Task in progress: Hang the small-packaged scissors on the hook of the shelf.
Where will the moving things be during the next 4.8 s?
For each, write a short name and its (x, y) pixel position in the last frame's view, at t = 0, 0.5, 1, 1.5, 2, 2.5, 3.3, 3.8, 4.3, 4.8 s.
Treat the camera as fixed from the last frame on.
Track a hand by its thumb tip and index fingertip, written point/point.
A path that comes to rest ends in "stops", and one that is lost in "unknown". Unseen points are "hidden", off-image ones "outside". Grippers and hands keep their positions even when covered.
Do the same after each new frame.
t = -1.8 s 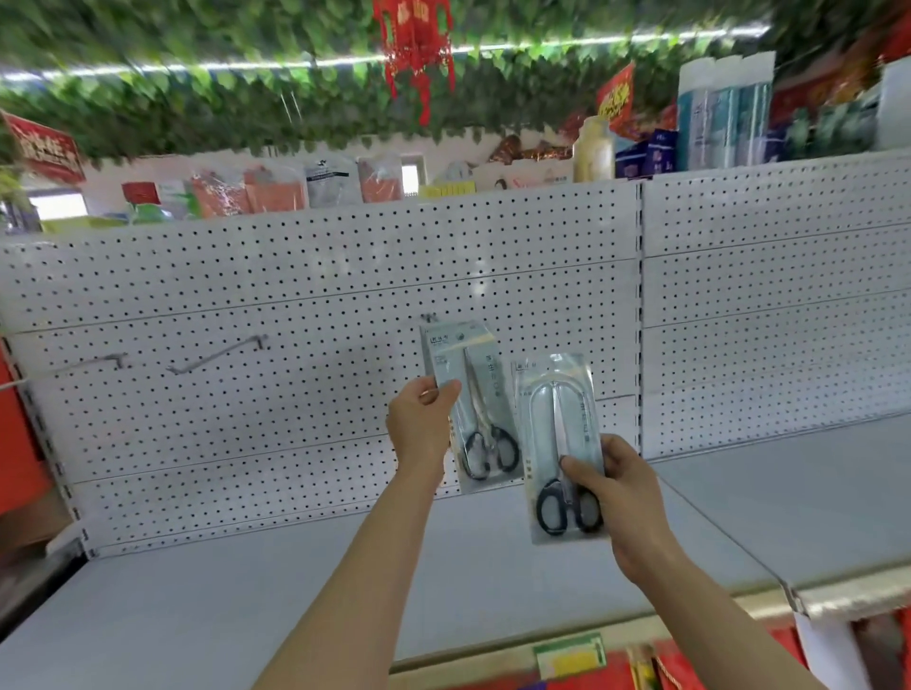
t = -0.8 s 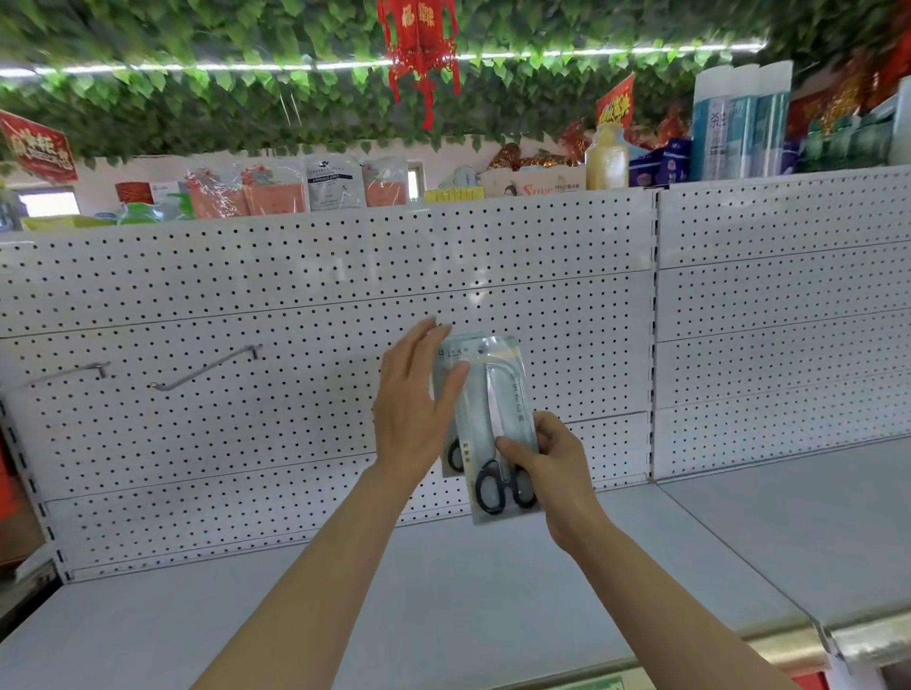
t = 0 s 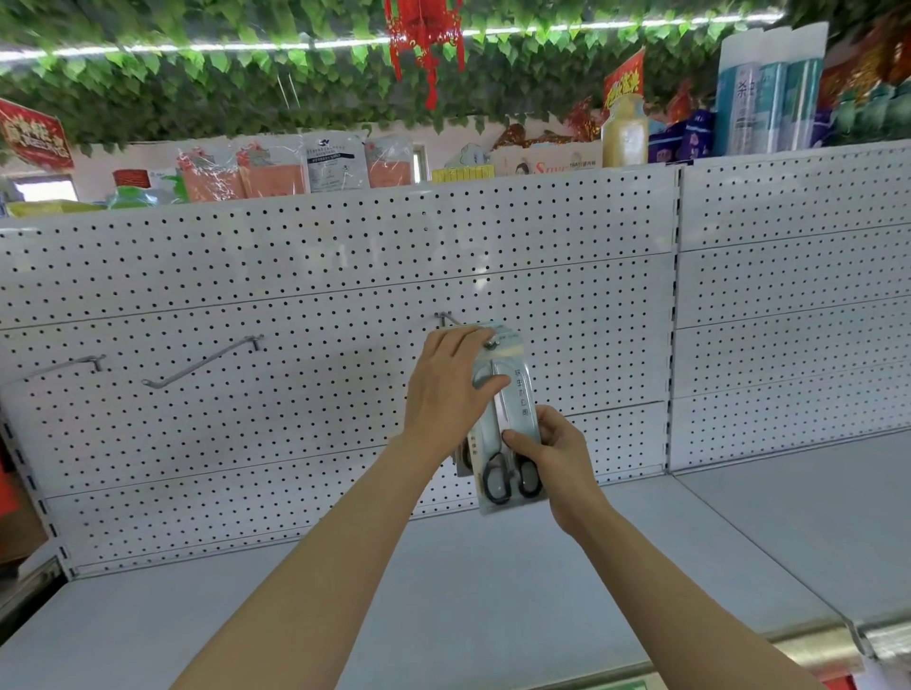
small scissors in pale blue pack: (501, 420) (490, 402) (518, 428) (518, 428) (518, 428) (518, 428) (518, 428) (518, 428) (518, 428) hidden
small scissors in pale blue pack: hidden hidden hidden hidden hidden hidden outside outside (698, 651) (525, 459)
small scissors in pale blue pack: hidden hidden hidden outside outside outside outside outside (830, 667) (641, 505)
left hand: (504, 375)/(486, 329) (497, 375)/(478, 323) (587, 404)/(545, 316) outside outside outside outside outside (663, 607)/(651, 646) (502, 416)/(494, 436)
right hand: (505, 436)/(509, 419) (497, 434)/(509, 421) (664, 437)/(696, 372) outside outside outside outside outside (871, 672)/(854, 633) (682, 505)/(681, 484)

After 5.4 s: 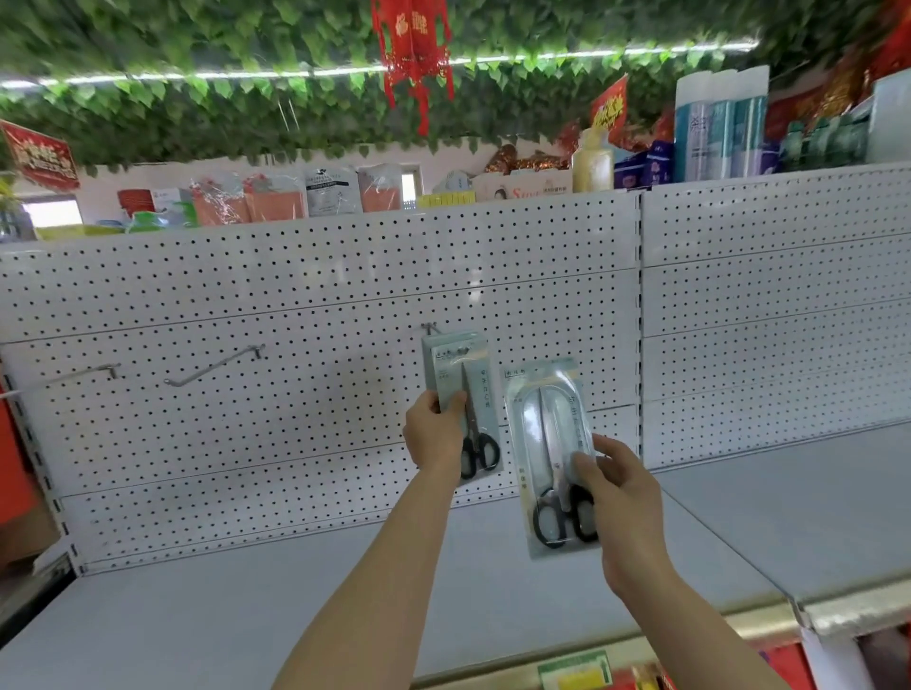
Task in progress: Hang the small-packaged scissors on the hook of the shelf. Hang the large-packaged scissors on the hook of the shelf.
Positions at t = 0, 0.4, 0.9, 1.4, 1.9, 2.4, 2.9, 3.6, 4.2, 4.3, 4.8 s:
small scissors in pale blue pack: (468, 410) (448, 404) hidden hidden hidden hidden hidden hidden hidden hidden hidden
small scissors in pale blue pack: (552, 455) (503, 433) (480, 417) (469, 408) stops
left hand: (459, 391)/(458, 406) (429, 361)/(416, 351) (481, 372)/(459, 334) (471, 379)/(453, 340) (479, 394)/(450, 338) (754, 617)/(703, 515) outside outside outside outside outside
right hand: (575, 455)/(573, 440) (528, 429)/(525, 413) (501, 420)/(498, 404) (489, 414)/(483, 409) (509, 419)/(528, 390) (830, 612)/(842, 543) outside outside outside outside outside

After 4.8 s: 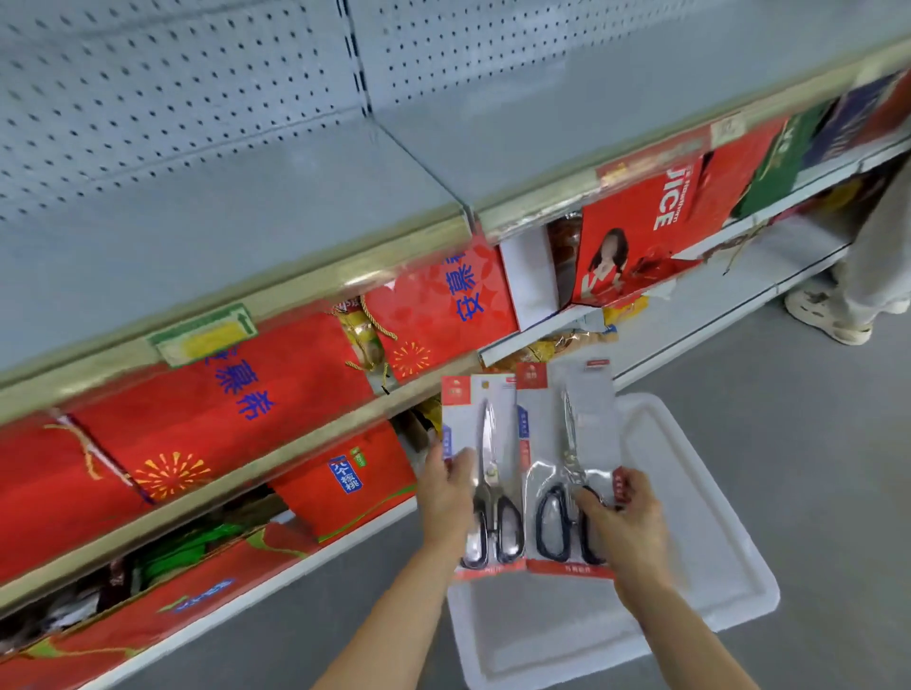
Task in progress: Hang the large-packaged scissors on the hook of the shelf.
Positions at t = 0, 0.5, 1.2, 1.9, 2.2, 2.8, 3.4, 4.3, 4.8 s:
large scissors in red and white pack: (484, 474) outside hidden outside outside outside hidden hidden hidden
large scissors in red and white pack: (568, 467) (180, 327) hidden hidden hidden outside outside outside outside
left hand: (466, 448)/(468, 447) outside unknown
right hand: (575, 487)/(600, 481) (185, 372)/(226, 354) unknown

